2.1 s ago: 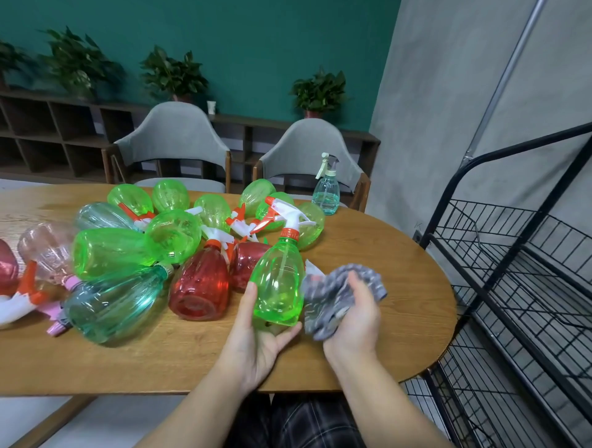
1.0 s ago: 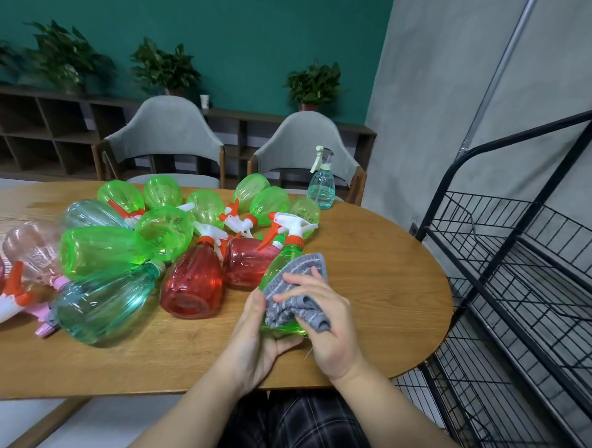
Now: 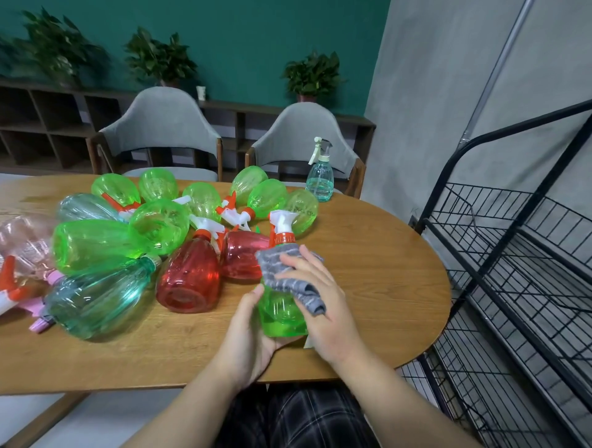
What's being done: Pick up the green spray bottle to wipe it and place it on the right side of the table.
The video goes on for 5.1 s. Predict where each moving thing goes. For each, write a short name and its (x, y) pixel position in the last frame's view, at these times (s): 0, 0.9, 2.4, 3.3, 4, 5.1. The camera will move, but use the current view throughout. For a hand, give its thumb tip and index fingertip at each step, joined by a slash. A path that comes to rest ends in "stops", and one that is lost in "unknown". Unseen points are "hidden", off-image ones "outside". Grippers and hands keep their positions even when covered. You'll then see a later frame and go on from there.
gray striped cloth: (289, 274) (309, 244) (287, 283) (304, 261) (347, 280) (342, 272)
left hand: (271, 285)/(295, 280) (278, 283)/(299, 279) (254, 279)/(292, 275) (279, 285)/(294, 281) (279, 287)/(297, 282) (267, 287)/(289, 282)
right hand: (288, 288)/(273, 272) (299, 252)/(288, 246) (288, 303)/(266, 280) (294, 276)/(286, 246) (357, 263)/(342, 263) (357, 257)/(332, 250)

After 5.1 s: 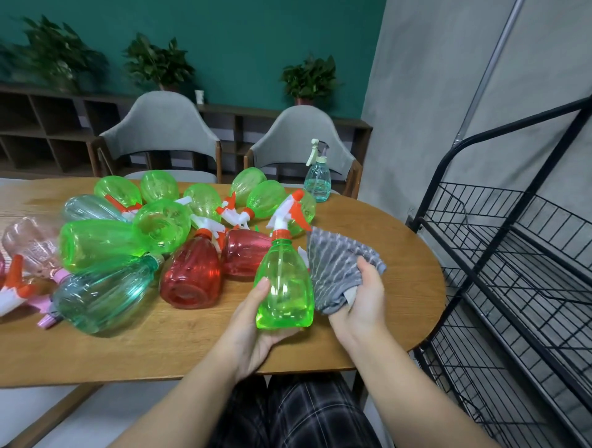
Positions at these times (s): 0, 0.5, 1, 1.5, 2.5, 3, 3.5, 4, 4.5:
green spray bottle: (284, 281) (289, 295) (280, 282) (280, 288) (280, 284) (276, 285) (272, 280) (258, 269) (276, 263)
gray striped cloth: (339, 267) (298, 272) (343, 293) (303, 246) (364, 280) (293, 259) (293, 290) (283, 319) (293, 335)
left hand: (267, 282)/(288, 278) (274, 284)/(295, 279) (279, 289)/(296, 282) (272, 276)/(290, 273) (275, 293)/(291, 278) (258, 280)/(289, 277) (254, 280)/(290, 271) (268, 277)/(296, 284) (298, 289)/(279, 259)
right hand: (353, 252)/(329, 246) (300, 282)/(283, 257) (351, 265)/(325, 272) (290, 262)/(285, 247) (369, 268)/(359, 267) (291, 271)/(287, 242) (297, 302)/(281, 281) (266, 348)/(283, 294) (310, 294)/(271, 287)

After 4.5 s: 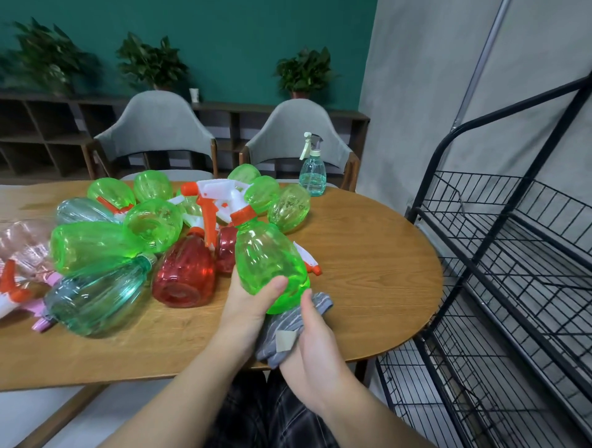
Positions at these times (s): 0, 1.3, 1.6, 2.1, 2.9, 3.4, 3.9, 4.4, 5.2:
green spray bottle: (266, 259) (277, 307) (279, 303) (286, 292) (285, 290) (285, 298) (282, 298) (290, 277) (336, 191)
red spray bottle: (228, 249) (228, 249) (228, 249) (228, 249) (228, 249) (228, 249) (228, 249) (228, 249) (255, 224)
gray striped cloth: (285, 331) (250, 207) (233, 204) (247, 187) (332, 207) (262, 225) (275, 250) (315, 218) (364, 149)
left hand: (288, 284)/(271, 255) (284, 302)/(279, 270) (283, 310)/(278, 271) (289, 314)/(278, 268) (290, 309)/(278, 266) (290, 308)/(279, 269) (298, 304)/(280, 270) (304, 302)/(286, 265) (271, 258)/(267, 214)
right hand: (301, 289)/(263, 283) (225, 226)/(238, 178) (226, 219)/(238, 170) (234, 176)/(260, 205) (313, 203)/(324, 198) (262, 248)/(249, 220) (264, 229)/(260, 241) (275, 231)/(288, 230) (341, 159)/(346, 162)

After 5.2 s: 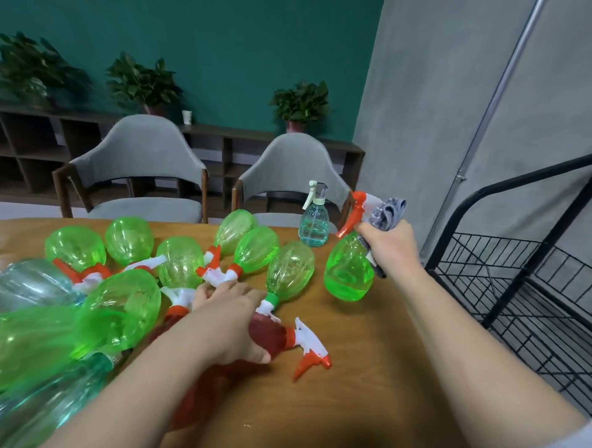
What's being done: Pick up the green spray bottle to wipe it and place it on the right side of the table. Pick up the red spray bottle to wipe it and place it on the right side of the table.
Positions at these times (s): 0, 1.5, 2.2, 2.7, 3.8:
green spray bottle: (351, 261) (346, 228) (350, 237) stops
red spray bottle: (261, 338) (269, 318) (281, 348) outside outside
gray striped cloth: (387, 218) (376, 210) (314, 376) (313, 430) (329, 419)
left hand: (273, 356)/(268, 288) (243, 375)/(254, 307) (267, 364)/(248, 287) (306, 418)/(245, 341) outside/(252, 365)
right hand: (359, 227)/(364, 231) (359, 206)/(365, 211) (282, 369)/(279, 362) (294, 385)/(289, 366) (320, 418)/(303, 400)

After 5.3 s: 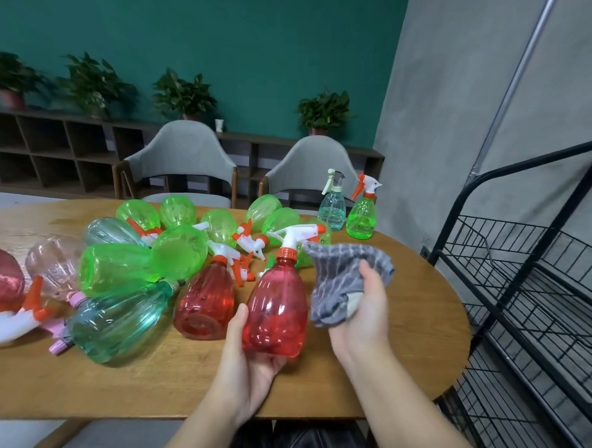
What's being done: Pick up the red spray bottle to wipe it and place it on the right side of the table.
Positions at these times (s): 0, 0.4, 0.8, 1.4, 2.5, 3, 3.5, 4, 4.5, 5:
red spray bottle: (278, 306) (276, 321) (274, 305) (287, 315) (287, 314) (287, 327) (278, 313) (286, 321) (279, 313) (284, 323)
gray striped cloth: (344, 277) (292, 301) (295, 354) (312, 277) (350, 286) (303, 311) (344, 328) (302, 294) (308, 338) (302, 290)
left hand: (248, 299)/(276, 299) (259, 307)/(293, 303) (252, 300)/(304, 316) (269, 313)/(295, 307) (271, 313)/(292, 308) (302, 322)/(311, 328) (271, 306)/(290, 311) (273, 312)/(298, 309) (272, 304)/(294, 310) (276, 317)/(298, 313)
right hand: (351, 256)/(337, 253) (291, 318)/(266, 294) (290, 347)/(276, 354) (299, 290)/(285, 278) (351, 276)/(339, 278) (304, 314)/(280, 292) (358, 303)/(333, 313) (297, 302)/(279, 276) (296, 320)/(282, 336) (291, 304)/(278, 280)

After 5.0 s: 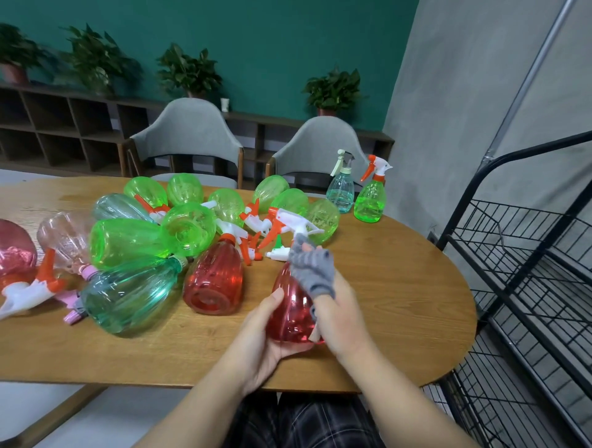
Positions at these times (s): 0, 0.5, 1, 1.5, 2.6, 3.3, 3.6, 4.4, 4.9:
red spray bottle: (292, 300) (287, 290) (300, 298) (286, 289) (291, 302) (299, 297) (293, 302) (298, 291) (286, 285)
gray striped cloth: (312, 268) (309, 315) (326, 254) (301, 306) (302, 296) (312, 257) (305, 294) (327, 253) (301, 309)
left hand: (286, 294)/(307, 291) (279, 281)/(306, 288) (283, 294)/(307, 293) (267, 282)/(305, 285) (273, 282)/(304, 286) (298, 294)/(302, 285) (282, 292)/(304, 286) (282, 294)/(305, 290) (263, 281)/(308, 285)
right hand: (301, 282)/(288, 257) (304, 312)/(285, 314) (312, 260)/(305, 251) (302, 317)/(276, 311) (303, 301)/(281, 297) (304, 265)/(294, 254) (309, 298)/(286, 294) (311, 267)/(301, 266) (301, 329)/(281, 322)

